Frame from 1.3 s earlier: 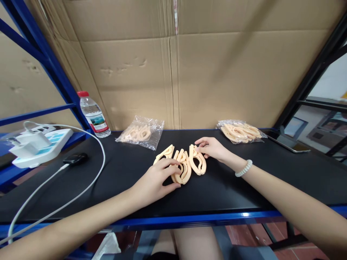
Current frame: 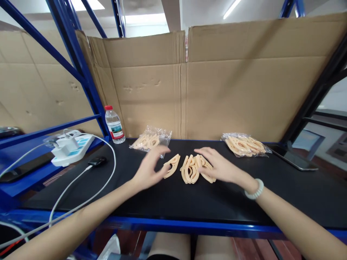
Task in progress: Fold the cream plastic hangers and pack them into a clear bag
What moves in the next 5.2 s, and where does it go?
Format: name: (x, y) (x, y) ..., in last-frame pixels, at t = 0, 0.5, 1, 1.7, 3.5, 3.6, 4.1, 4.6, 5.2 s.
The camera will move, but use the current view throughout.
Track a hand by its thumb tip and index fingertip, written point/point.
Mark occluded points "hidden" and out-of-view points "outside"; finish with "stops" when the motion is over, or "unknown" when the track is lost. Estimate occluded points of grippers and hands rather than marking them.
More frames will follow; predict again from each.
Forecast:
clear plastic bag: (156, 139) (156, 139) (156, 137) (189, 150) (185, 169) (183, 168) (187, 169) stops
cream folding hanger: (206, 168) (202, 150) (206, 147) (205, 146) (205, 146) (205, 146) (205, 146) (207, 147) (223, 160)
cream folding hanger: (193, 170) (195, 153) (196, 147) stops
cream folding hanger: (188, 170) (191, 153) (193, 148) stops
cream folding hanger: (172, 166) (182, 147) (184, 144) stops
left hand: (164, 162)/(163, 147) (195, 164)/(191, 149) (173, 155)/(173, 139) (169, 156)/(176, 157) (173, 176)/(171, 178) (175, 171)/(171, 172) (180, 178)/(181, 173) stops
right hand: (198, 170)/(195, 152) (194, 161)/(191, 148) (202, 144)/(199, 135) (215, 139)/(209, 144) (202, 167)/(202, 171) (200, 169)/(201, 173) (213, 140)/(206, 139) (213, 145)/(206, 145) (236, 168)/(231, 161)

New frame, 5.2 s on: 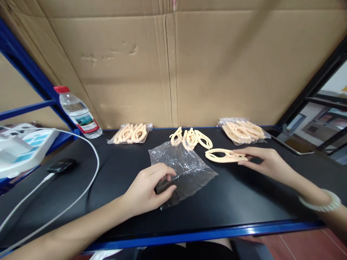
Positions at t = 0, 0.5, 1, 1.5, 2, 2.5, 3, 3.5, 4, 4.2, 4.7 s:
clear plastic bag: (182, 171) (175, 167) (172, 168) (164, 165) (179, 184) (179, 181) (175, 184) (185, 187) (188, 189) (190, 192) (191, 193)
cream folding hanger: (225, 155) (216, 180) (203, 190) (191, 180) (193, 185) (192, 182) (185, 171) (188, 168) stops
left hand: (172, 184)/(176, 178) (173, 188)/(177, 193) (175, 195)/(188, 188) (194, 231)/(185, 186) outside/(197, 210) outside/(198, 207) (185, 250)/(198, 207) (176, 259)/(199, 209) outside/(199, 206) (197, 255)/(198, 197) (195, 242)/(195, 195)
right hand: (238, 162)/(232, 153) (236, 189)/(231, 176) (217, 204)/(212, 190) (209, 199)/(198, 182) (210, 205)/(199, 190) (208, 201)/(201, 190) (199, 186)/(196, 187) (188, 226)/(188, 184) (220, 185)/(209, 178) (201, 133)/(193, 134) (191, 136)/(187, 131)

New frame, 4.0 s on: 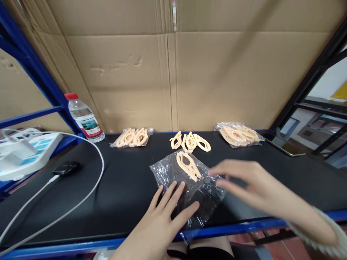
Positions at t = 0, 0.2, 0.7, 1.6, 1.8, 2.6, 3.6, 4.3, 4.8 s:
clear plastic bag: (188, 188) (191, 188) (192, 189) (192, 189) (192, 189) (192, 189) (187, 182) (186, 186) (202, 178)
cream folding hanger: (191, 142) (191, 142) (191, 142) (194, 141) (194, 138) (175, 172) (225, 213) (192, 170) (195, 164)
left hand: outside/(198, 203) (197, 249)/(198, 194) (196, 237)/(195, 193) (193, 238)/(192, 194) (192, 236)/(192, 194) (176, 179)/(172, 167) (183, 198)/(188, 199) (216, 208)/(222, 210) (189, 158)/(192, 156)
right hand: (217, 181)/(208, 175) (199, 136)/(193, 137) (191, 140)/(186, 136) (194, 140)/(195, 139) (198, 137)/(197, 134) (190, 165)/(176, 160) (244, 213)/(249, 213) (204, 185)/(202, 175) (211, 172)/(202, 167)

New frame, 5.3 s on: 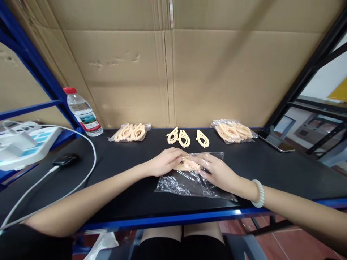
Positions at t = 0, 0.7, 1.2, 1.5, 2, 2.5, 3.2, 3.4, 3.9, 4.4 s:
clear plastic bag: (191, 177) (189, 174) (189, 174) (185, 172) (172, 169) stops
cream folding hanger: (189, 164) (181, 160) (182, 161) (178, 160) (167, 157) stops
cream folding hanger: (202, 139) (202, 139) (202, 139) (202, 139) (202, 139) (205, 143) (211, 151) (218, 152) (217, 149) (211, 167)
left hand: (183, 160)/(190, 158) (168, 174)/(174, 151) (174, 170)/(179, 152) (172, 167)/(178, 150) (157, 150)/(164, 139) (158, 149)/(161, 142) (176, 188)/(186, 176) (185, 193)/(193, 179) (188, 188)/(194, 175) (183, 184)/(187, 180)
right hand: (199, 169)/(188, 160) (195, 161)/(188, 158) (195, 164)/(189, 157) (190, 161)/(184, 155) (213, 123)/(205, 122) (207, 138)/(205, 140) (222, 149)/(219, 148) (229, 149)/(226, 147) (235, 148)/(232, 145) (226, 165)/(224, 163)

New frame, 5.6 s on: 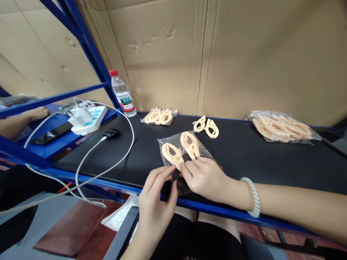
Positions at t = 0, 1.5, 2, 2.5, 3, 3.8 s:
clear plastic bag: (184, 157) (182, 165) (187, 164) (187, 160) (195, 157) (195, 157)
cream folding hanger: (191, 144) (191, 144) (191, 144) (192, 141) (200, 141) (200, 141)
cream folding hanger: (173, 155) (169, 150) (169, 150) (174, 145) (178, 145) (178, 145)
cream folding hanger: (212, 129) (212, 129) (212, 129) (212, 129) (212, 129) (217, 133)
left hand: (173, 181)/(178, 168) (153, 169)/(154, 155) (166, 152)/(172, 140) (173, 159)/(180, 144) (167, 158)/(170, 145) (179, 173)/(184, 162)
right hand: (183, 170)/(185, 171) (193, 172)/(182, 170) (212, 170)/(201, 176) (186, 161)/(181, 148) (205, 176)/(197, 168) (230, 128)/(221, 130)

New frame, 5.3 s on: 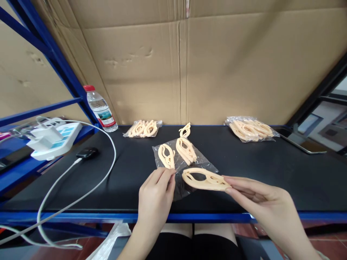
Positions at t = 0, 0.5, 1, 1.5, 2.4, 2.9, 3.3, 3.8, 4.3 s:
clear plastic bag: (183, 165) (186, 167) (189, 169) (191, 171) (195, 181) (198, 185) stops
cream folding hanger: (167, 156) (167, 156) hidden hidden (173, 169) (176, 169) stops
cream folding hanger: (205, 180) (194, 176) (172, 170) (171, 174) (175, 166) (178, 167) stops
cream folding hanger: (185, 130) (185, 130) (185, 130) (185, 130) (185, 130) (185, 130) (185, 131) (191, 137) (211, 144)
left hand: (172, 175)/(177, 174) (179, 172)/(184, 171) (194, 190)/(202, 187) (157, 167)/(158, 157) (170, 173)/(168, 155) (164, 172)/(170, 158) (166, 176)/(171, 164) (167, 179)/(172, 170) (169, 183)/(172, 174)
right hand: (227, 190)/(222, 182) (210, 188)/(209, 183) (198, 182)/(186, 179) (185, 185)/(184, 189) (227, 186)/(229, 193) (222, 160)/(218, 161) (196, 130)/(186, 123) (195, 139)/(194, 137) (224, 149)/(217, 144)

